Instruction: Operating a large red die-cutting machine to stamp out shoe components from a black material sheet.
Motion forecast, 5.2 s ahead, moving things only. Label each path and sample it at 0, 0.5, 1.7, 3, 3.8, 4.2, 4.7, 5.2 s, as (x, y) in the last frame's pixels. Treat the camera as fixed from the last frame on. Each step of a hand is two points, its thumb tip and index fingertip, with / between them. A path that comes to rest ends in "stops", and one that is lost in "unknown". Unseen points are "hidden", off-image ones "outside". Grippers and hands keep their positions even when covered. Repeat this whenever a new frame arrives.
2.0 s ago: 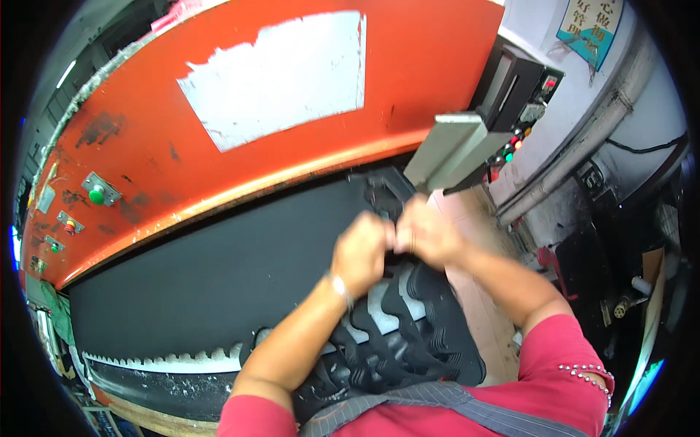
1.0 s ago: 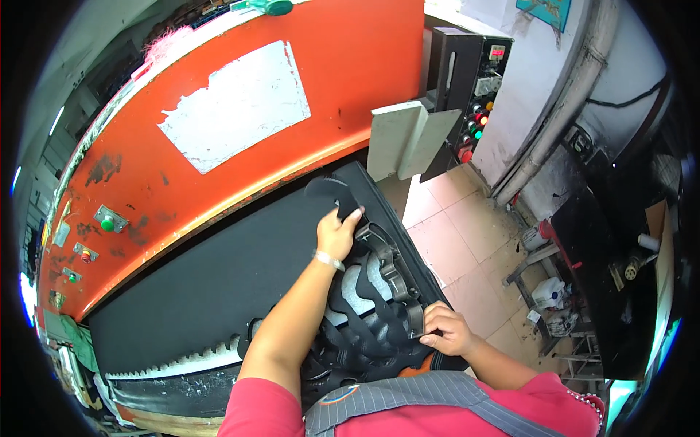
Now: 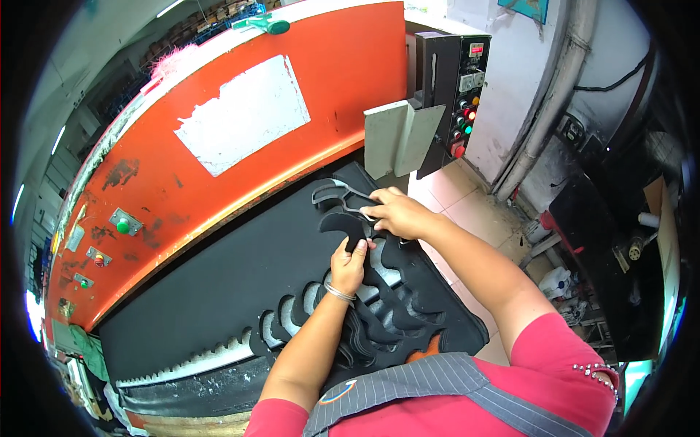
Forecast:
curved steel cutting die: (350, 203) (340, 203) (301, 280) (331, 212) (325, 205) stops
curved black cut shoe piece: (350, 229) (449, 363) (277, 341) hidden hidden hidden hidden hidden
left hand: (364, 240)/(371, 242) (425, 332)/(429, 330) (277, 356)/(255, 327) (323, 252)/(319, 237) (315, 247)/(317, 233) (309, 245)/(310, 232) (306, 236)/(312, 227) (254, 282)/(258, 276)
right hand: (379, 229)/(363, 207) (368, 225)/(353, 211) (345, 334)/(332, 316) (343, 269)/(342, 220) (338, 257)/(336, 214) (334, 257)/(330, 215) (341, 252)/(335, 207) (351, 244)/(343, 197)

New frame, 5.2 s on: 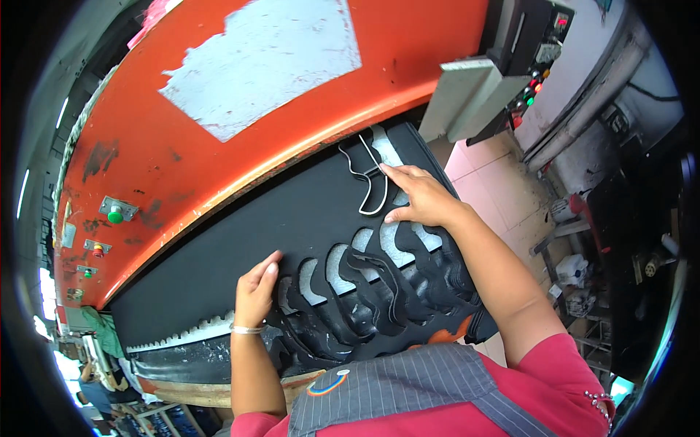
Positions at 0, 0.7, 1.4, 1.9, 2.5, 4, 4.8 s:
curved steel cutting die: (366, 174) hidden hidden hidden (403, 327) (420, 299) (420, 290)
left hand: (273, 266)/(277, 255) (102, 320)/(101, 316) (113, 337)/(97, 335) (277, 378)/(250, 333) (270, 405)/(245, 381) (430, 338)/(420, 329) (425, 339)/(422, 330)
right hand: (389, 221)/(383, 164) (207, 332)/(178, 296) (206, 362)/(213, 352) (315, 405)/(305, 391) outside/(365, 427) (440, 331)/(441, 324) (437, 328)/(437, 324)

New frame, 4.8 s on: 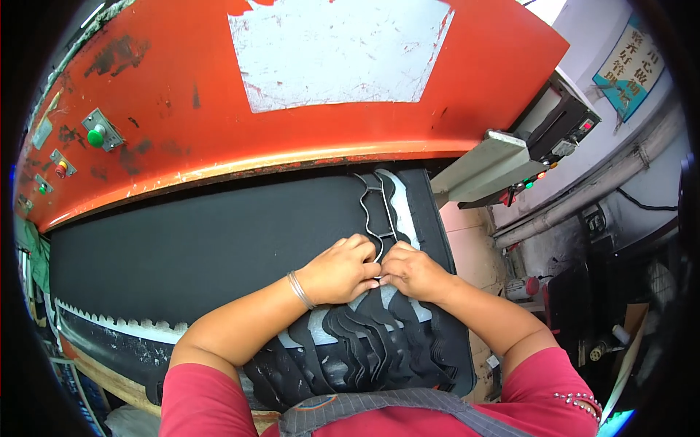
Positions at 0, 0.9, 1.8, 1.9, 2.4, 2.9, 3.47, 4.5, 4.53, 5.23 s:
green and yellow hammer: hidden outside (449, 286) (495, 253) (490, 231) (489, 223) (492, 229) (509, 229) (545, 217) (511, 129)
left hand: (375, 283)/(373, 274) (373, 278)/(373, 259) (325, 289)/(319, 262) (322, 290)/(317, 263) unknown
right hand: (385, 281)/(385, 274) (507, 21)/(435, 20) (451, 339)/(456, 335) (479, 332)/(483, 325) (477, 319)/(484, 311) (480, 315)/(484, 310) (477, 314)/(482, 306) (486, 319)/(491, 311) (498, 308)/(505, 301) (483, 238)/(492, 226)

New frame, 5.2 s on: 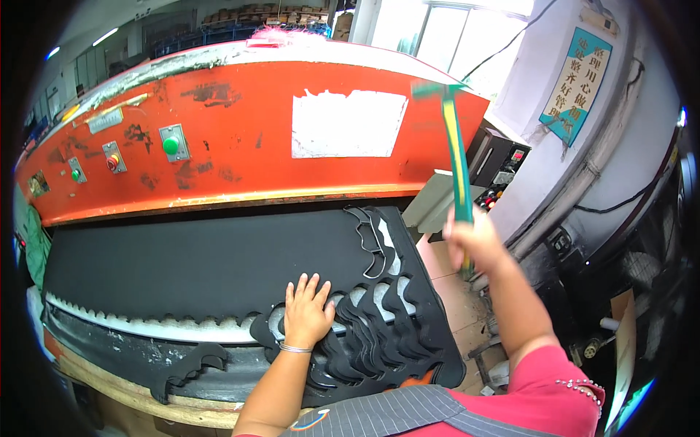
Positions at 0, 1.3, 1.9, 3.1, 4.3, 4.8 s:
curved steel cutting die: (370, 243) (398, 218) (347, 304) (234, 329) outside (205, 436)
green and yellow hammer: (456, 164) (401, 64) (401, 64) (401, 64) hidden hidden
curved black cut shoe piece: hidden hidden hidden (209, 360) (180, 379) (180, 379)
left hand: (331, 305)/(327, 284) (367, 296)/(360, 274) (372, 316)/(342, 285) (207, 382)/(210, 329) outside outside/(194, 422)
right hand: (446, 230)/(452, 224) (415, 205)/(412, 210) (364, 351)/(360, 320) (256, 381)/(252, 377) (341, 69)/(355, 58) (304, 77)/(316, 71)

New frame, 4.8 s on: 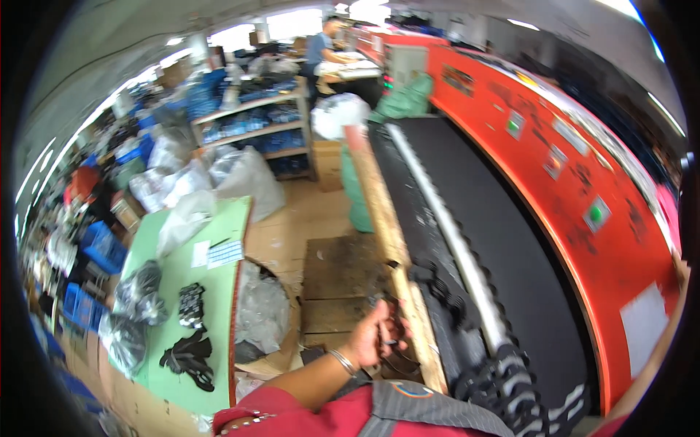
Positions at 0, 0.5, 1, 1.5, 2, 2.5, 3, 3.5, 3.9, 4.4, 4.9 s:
curved steel cutting die: (392, 317) (358, 311) (363, 316) (422, 309) (440, 335) (433, 320) (443, 301) (430, 309) (417, 309) (411, 232) (535, 295)
white wax block: hidden hidden hidden (582, 296) (475, 308) (469, 301) (474, 315) (465, 296) (460, 304) (465, 306) hidden
left hand: (378, 302)/(403, 307) (352, 302)/(374, 302) (361, 309)/(379, 312) (418, 277)/(443, 295) (457, 300)/(479, 319) (444, 289)/(465, 305) (446, 289)/(461, 300) (434, 282)/(449, 292) (418, 262)/(434, 279) (396, 204)/(410, 216) (532, 296)/(542, 291)
right hand: (660, 261)/(665, 262) (645, 217)/(647, 218) (626, 245)/(624, 245) (608, 315)/(603, 312) (503, 318)/(488, 309) (495, 317)/(480, 308) (498, 324)/(489, 315) (492, 316)/(482, 312) (494, 306)/(493, 296) (475, 322)/(498, 298) unknown

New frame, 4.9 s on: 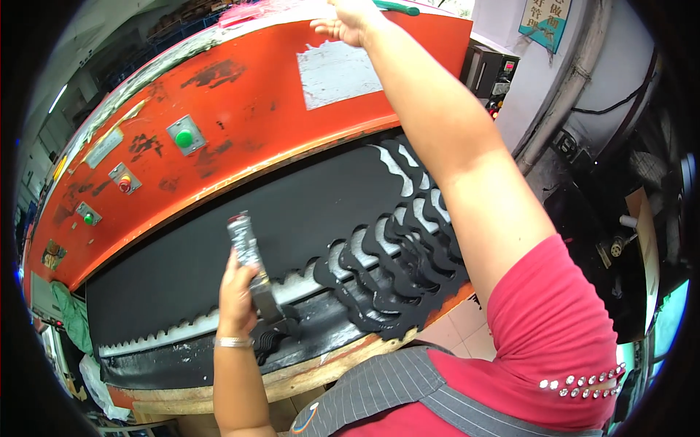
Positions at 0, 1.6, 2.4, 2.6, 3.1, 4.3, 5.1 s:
curved steel cutting die: (253, 269) (351, 193) (364, 169) (364, 169) (364, 169) (364, 169) (375, 152)
left hand: (254, 265)/(250, 242) (367, 236)/(357, 209) (183, 252)/(179, 246) (147, 258)/(142, 256) (95, 257)/(88, 254) (335, 337)/(326, 345) (376, 230)/(371, 221)
right hand: (317, 1)/(314, 6) (378, 220)/(376, 187) (365, 186)/(364, 166) (304, 198)/(303, 179) (191, 182)/(199, 167) (370, 256)/(363, 247) (393, 151)/(396, 153)

